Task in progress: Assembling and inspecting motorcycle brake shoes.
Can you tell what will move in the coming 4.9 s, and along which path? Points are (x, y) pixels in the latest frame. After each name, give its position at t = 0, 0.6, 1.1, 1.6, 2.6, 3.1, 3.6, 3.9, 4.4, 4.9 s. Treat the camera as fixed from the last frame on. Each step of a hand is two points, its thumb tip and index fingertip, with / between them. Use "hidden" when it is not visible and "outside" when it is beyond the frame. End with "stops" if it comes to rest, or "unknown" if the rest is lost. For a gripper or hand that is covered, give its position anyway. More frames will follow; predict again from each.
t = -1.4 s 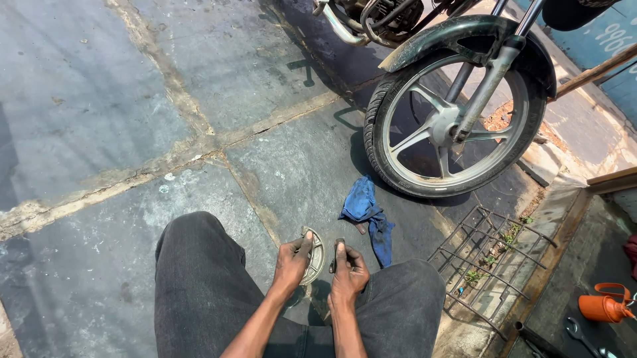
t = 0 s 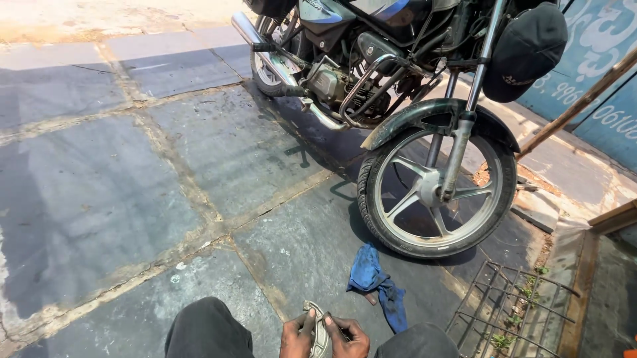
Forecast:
curved metal brake shoe: (318, 332) (320, 336) (318, 335) (325, 343) (320, 340) (320, 338) (289, 309) (295, 313) (299, 321) (296, 316)
small dark piece of sandpaper: hidden hidden hidden hidden hidden hidden hidden (326, 319) (300, 331) (321, 316)
left hand: (314, 311)/(318, 321) (317, 315)/(317, 321) (315, 315)/(318, 325) (324, 330)/(321, 334) (320, 319)/(322, 332) (318, 317)/(324, 325) (275, 300)/(286, 306) (281, 303)/(294, 305) (292, 305)/(303, 312) (299, 311)/(310, 306)
right hand: (328, 320)/(330, 318) (328, 319)/(329, 319) (328, 321)/(328, 319) (327, 317)/(328, 318) (330, 320)/(330, 318) (329, 314)/(330, 312) (301, 337)/(305, 336) (326, 317)/(329, 320) (306, 332)/(309, 328) (331, 319)/(337, 316)

